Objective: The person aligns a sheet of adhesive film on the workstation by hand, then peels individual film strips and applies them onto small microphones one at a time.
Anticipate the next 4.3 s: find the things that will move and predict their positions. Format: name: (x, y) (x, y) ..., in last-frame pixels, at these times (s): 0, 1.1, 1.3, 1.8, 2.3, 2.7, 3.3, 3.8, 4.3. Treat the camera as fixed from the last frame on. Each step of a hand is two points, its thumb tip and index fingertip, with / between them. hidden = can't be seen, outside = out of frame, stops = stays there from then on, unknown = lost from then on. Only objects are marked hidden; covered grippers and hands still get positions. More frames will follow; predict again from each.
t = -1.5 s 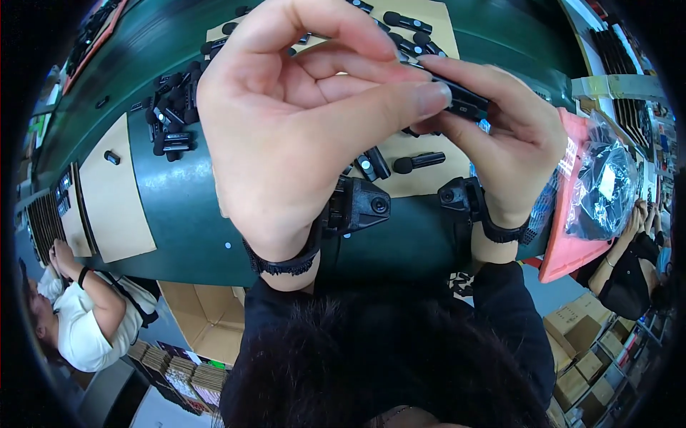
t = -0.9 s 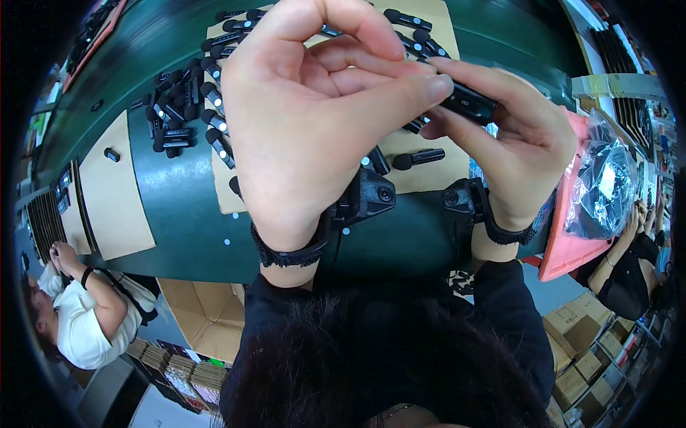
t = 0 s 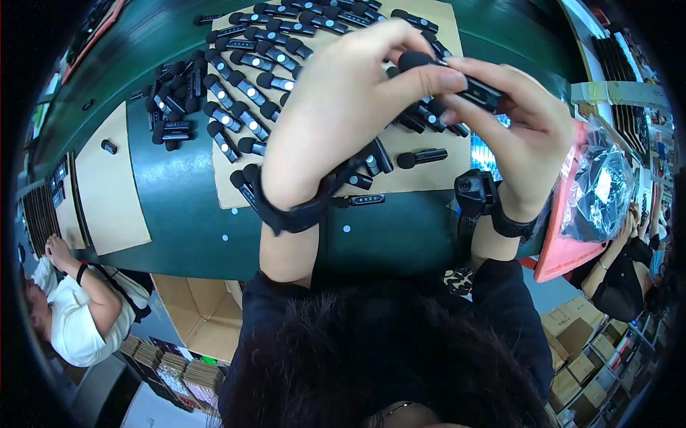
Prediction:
small black microphone: (450, 79) outside (469, 12) (471, 10) hidden hidden hidden hidden hidden
small black microphone: hidden (453, 118) (453, 118) (453, 118) (453, 118) (449, 116) (503, 115) (516, 160) (513, 166)
black adhesive film strip: hidden hidden hidden hidden hidden hidden (481, 176) (513, 172) (515, 177)
black adhesive film strip: hidden hidden hidden hidden hidden hidden (487, 126) (519, 70) (531, 87)
left hand: (435, 82)/(426, 57) (391, 38)/(383, 20) (400, 38)/(389, 20) (489, 204)/(495, 199) (498, 224)/(501, 220) (498, 234)/(516, 229) (431, 174)/(435, 88) (469, 156)/(464, 58) (473, 164)/(467, 63)
right hand: (451, 97)/(453, 57) outside (469, 4)/(467, 4) (501, 151)/(518, 141) (501, 161)/(520, 150) (455, 134)/(462, 114) (490, 126)/(502, 100) (480, 169)/(507, 133) (482, 177)/(506, 144)

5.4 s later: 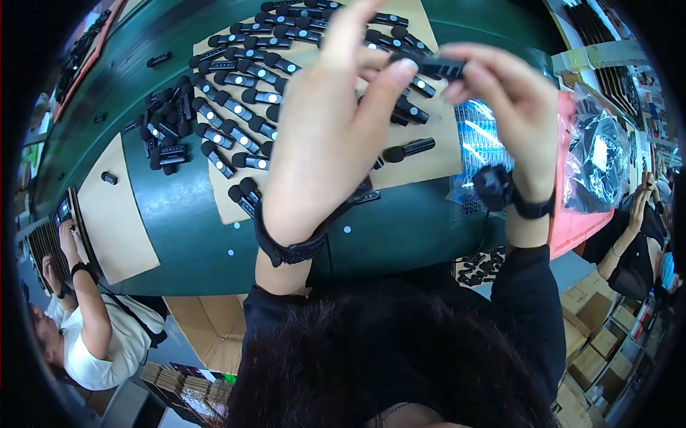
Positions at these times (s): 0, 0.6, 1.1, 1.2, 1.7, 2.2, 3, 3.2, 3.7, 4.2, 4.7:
small black microphone: (431, 66) (416, 16) outside outside hidden hidden hidden hidden hidden hidden hidden
small black microphone: (388, 19) (388, 19) (419, 1) (432, 56) (432, 81) (435, 82) (447, 83) (451, 83) (414, 67) (385, 4) hidden
black adhesive film strip: hidden (352, 31) (396, 74) (410, 77) (449, 94) (453, 95) (458, 95) (460, 95) hidden hidden hidden
left hand: (401, 75)/(382, 9) (315, 59)/(306, 26) (339, 83)/(325, 83) (355, 83)/(340, 87) (392, 98)/(377, 102) (401, 91)/(385, 105) (408, 89)/(389, 105) (413, 80)/(394, 102) (414, 75)/(407, 60) (356, 45)/(346, 25) (262, 40)/(263, 22)
right hand: (470, 63)/(451, 45) (404, 2)/outside (434, 10)/outside (457, 44)/(441, 21) (443, 107)/(487, 13) (447, 109)/(511, 17) (440, 102)/(483, 17) (444, 99)/(486, 16) (452, 80)/(450, 21) (426, 6)/outside outside

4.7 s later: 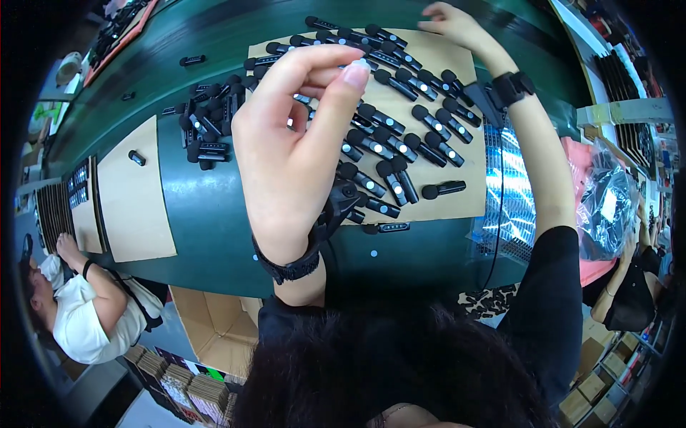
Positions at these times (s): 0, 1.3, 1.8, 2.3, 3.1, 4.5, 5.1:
small black microphone: (386, 35) (478, 127) (482, 135) (492, 156) (488, 139) (484, 45) (484, 45)
small black microphone: (402, 55) (402, 55) (402, 55) (402, 55) (402, 55) (406, 54) (454, 101)
black adhesive film strip: hidden (473, 143) (491, 143) (500, 162) (511, 151) hidden hidden
left hand: (355, 72)/(353, 53) (441, 147)/(428, 100) (456, 147)/(444, 106) (468, 156)/(459, 123) (465, 136)/(466, 112) (401, 91)/(403, 69) (418, 145)/(407, 99)
right hand: (430, 25)/(432, 16) (484, 127)/(474, 96) (471, 152)/(472, 108) (477, 165)/(483, 125) (495, 157)/(500, 120) (409, 59)/(405, 42) (470, 125)/(465, 84)

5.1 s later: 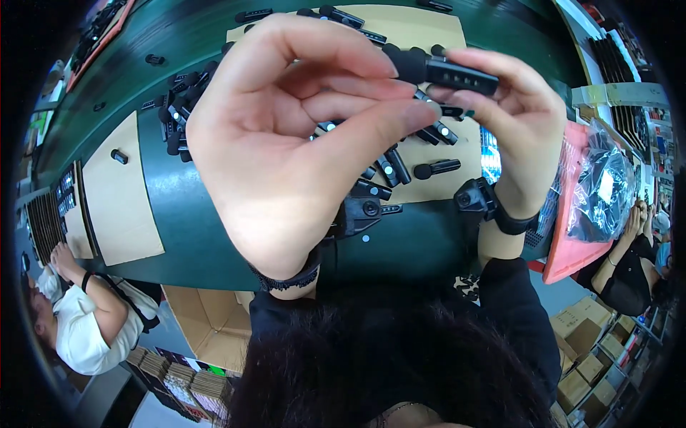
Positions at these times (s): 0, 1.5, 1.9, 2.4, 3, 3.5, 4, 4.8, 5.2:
small black microphone: (442, 72) (439, 109) (440, 98) hidden hidden hidden hidden hidden hidden
small black microphone: (442, 131) (442, 131) (442, 131) (442, 131) (442, 131) (442, 131) (442, 131) (478, 208) (517, 230)
black adhesive film strip: hidden hidden hidden hidden hidden hidden hidden (503, 206) (512, 235)
left hand: (402, 118)/(386, 64) (432, 105)/(433, 71) (438, 100)/(447, 77) (427, 55)/(409, 3) (507, 179)/(514, 166) (511, 210)/(511, 210) (527, 226)/(524, 227) (485, 213)/(501, 127) (481, 186)/(483, 95)
right hand: (461, 96)/(453, 52) (460, 124)/(456, 88) (467, 117)/(456, 81) (490, 7)/(482, 7) (536, 145)/(541, 133) (518, 186)/(534, 177) (525, 187)/(535, 176) (448, 175)/(445, 153) (491, 187)/(496, 139)

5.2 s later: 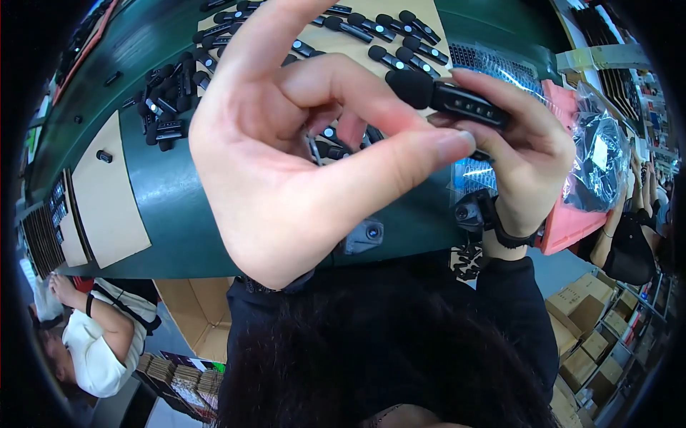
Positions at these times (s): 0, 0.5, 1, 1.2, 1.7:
small black microphone: (448, 98) (456, 109) (460, 112) (461, 112) (444, 96)
black adhesive film strip: (478, 155) (475, 123) (481, 130) (481, 128) (470, 105)
left hand: (426, 101)/(407, 9) (437, 83)/(416, 6) (439, 80)/(425, 10) (442, 81)/(429, 14) (440, 81)/(441, 33)
right hand: (459, 129)/(454, 74) (448, 127)/(465, 83) (452, 129)/(469, 90) (453, 130)/(469, 91) (454, 119)/(455, 81)

